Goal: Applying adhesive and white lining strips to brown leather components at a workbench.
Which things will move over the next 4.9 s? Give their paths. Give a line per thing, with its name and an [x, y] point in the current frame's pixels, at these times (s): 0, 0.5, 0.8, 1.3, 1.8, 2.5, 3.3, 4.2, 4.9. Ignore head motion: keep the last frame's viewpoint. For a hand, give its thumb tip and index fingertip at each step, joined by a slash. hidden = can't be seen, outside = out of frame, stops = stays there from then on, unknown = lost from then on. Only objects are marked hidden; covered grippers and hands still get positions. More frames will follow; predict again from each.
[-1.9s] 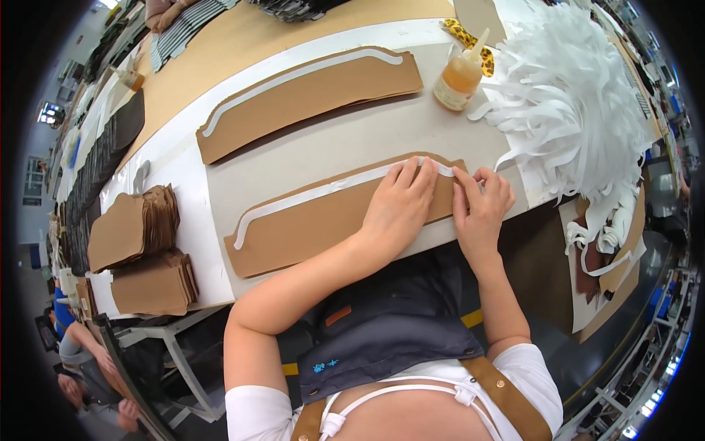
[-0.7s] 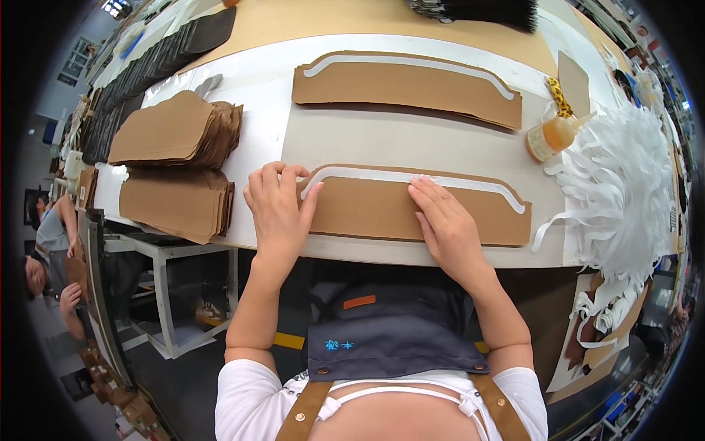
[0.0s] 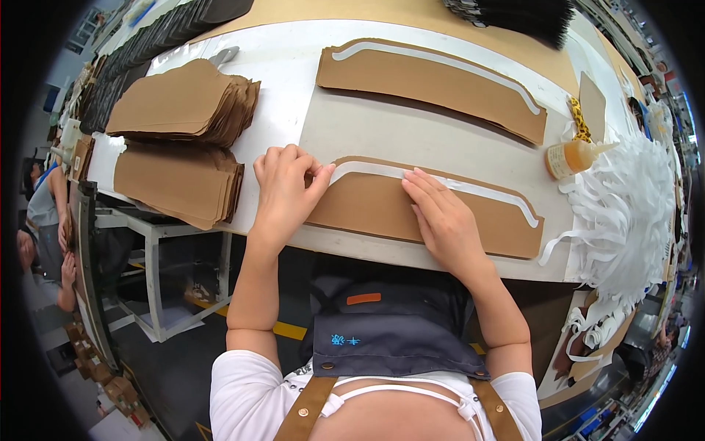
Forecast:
left hand: [330, 170]/[315, 178] [328, 169]/[312, 175] [329, 168]/[313, 172] [332, 169]/[317, 172] [310, 184]/[300, 179] [318, 180]/[308, 182] [297, 187]/[291, 176] [337, 218]/[341, 181] [379, 221]/[367, 171]
right hand: [421, 206]/[409, 182] [423, 206]/[410, 183] [409, 206]/[393, 182] [379, 204]/[357, 177] [358, 212]/[345, 184] [349, 216]/[343, 184] [334, 218]/[324, 184] [355, 210]/[350, 177] [382, 225]/[385, 178]

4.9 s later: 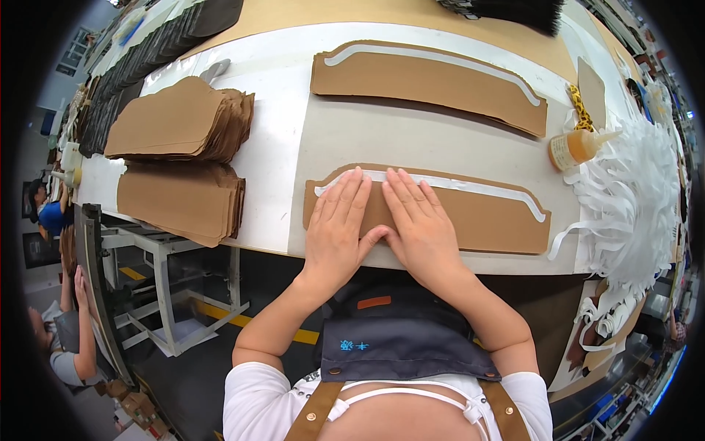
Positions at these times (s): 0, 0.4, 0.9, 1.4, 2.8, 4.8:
brown leather panel: [454, 213] [454, 213] [454, 213] [454, 213] [454, 213] [424, 207]
left hand: [385, 227]/[369, 177] [394, 222]/[373, 173] [383, 226]/[363, 175] [357, 234]/[330, 185] [342, 228]/[316, 186] [322, 199]/[300, 186]
right hand: [388, 229]/[388, 183] [412, 227]/[430, 186] [428, 231]/[451, 189] [489, 227]/[521, 202] [537, 221]/[542, 205] unknown

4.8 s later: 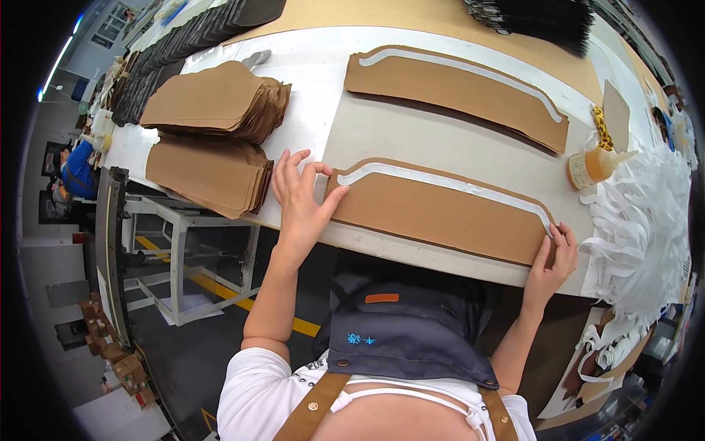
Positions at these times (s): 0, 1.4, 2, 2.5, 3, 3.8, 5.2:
brown leather panel: [441, 211] [458, 86] [465, 89] stops
white lining strip: [449, 183] [465, 62] [468, 68] stops
squeeze bottle of amber glue: [592, 166] [592, 166] [592, 166] [595, 159] [616, 235] [582, 290] [575, 294]
left hand: [344, 190]/[325, 175] [359, 47]/[354, 49] [355, 66]/[347, 46] [339, 83]/[346, 65] [332, 82]/[339, 68] stops

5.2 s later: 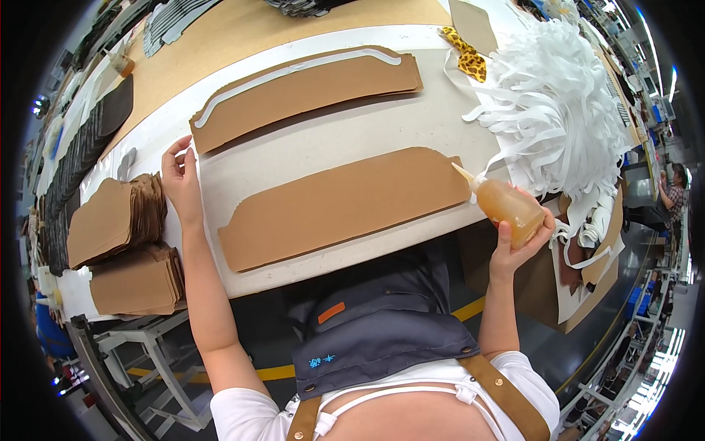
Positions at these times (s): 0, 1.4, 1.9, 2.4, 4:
squeeze bottle of amber glue: [508, 207] [469, 195] [430, 202] [381, 211] [274, 234]
right hand: [503, 218]/[538, 204] [464, 212]/[505, 189] [425, 223]/[470, 187] [376, 238]/[424, 189] [290, 259]/[314, 197]

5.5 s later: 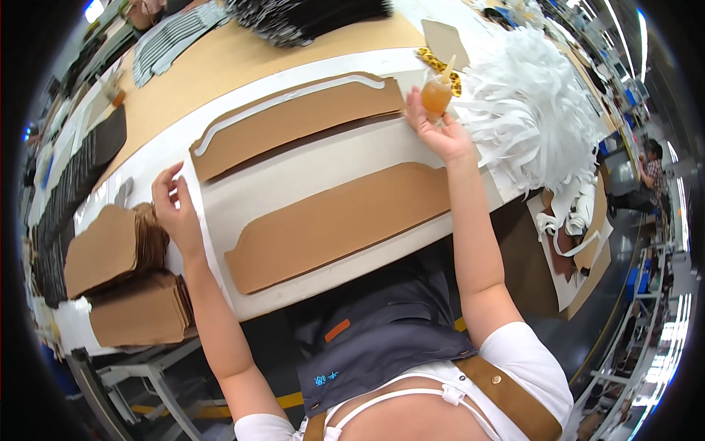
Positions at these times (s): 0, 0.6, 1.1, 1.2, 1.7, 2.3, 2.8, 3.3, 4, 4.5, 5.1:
white lining strip: hidden hidden [544, 128] [554, 132] [452, 189] [343, 220] [332, 200] stops
left hand: [180, 179]/[181, 166] [184, 174]/[185, 163] [257, 171]/[265, 160] [296, 175]/[303, 159] [425, 238]/[423, 225] [304, 228]/[292, 234] [295, 213]/[281, 218] [297, 211]/[282, 212] stops
right hand: [437, 106]/[414, 95] [535, 139]/[539, 128] [554, 119]/[554, 110] [561, 120]/[562, 109] [467, 189]/[477, 161] [381, 211]/[391, 212] [369, 187]/[382, 186] [372, 181]/[383, 179] [376, 179]/[387, 181] [377, 180]/[391, 180] [377, 181]/[392, 178]

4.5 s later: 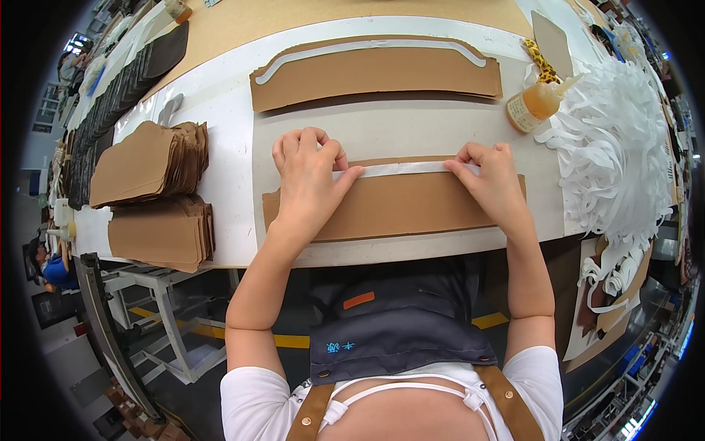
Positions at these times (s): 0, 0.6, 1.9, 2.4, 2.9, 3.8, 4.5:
left hand: [355, 170]/[338, 168] [353, 169]/[336, 166] [353, 166]/[364, 137] [358, 174]/[399, 166] [360, 183]/[395, 161] [407, 221]/[404, 169] [419, 221]/[415, 168]
right hand: [449, 163]/[463, 167] [449, 163]/[464, 165] [447, 163]/[465, 165] [448, 165]/[467, 166] [487, 170]/[493, 164] stops

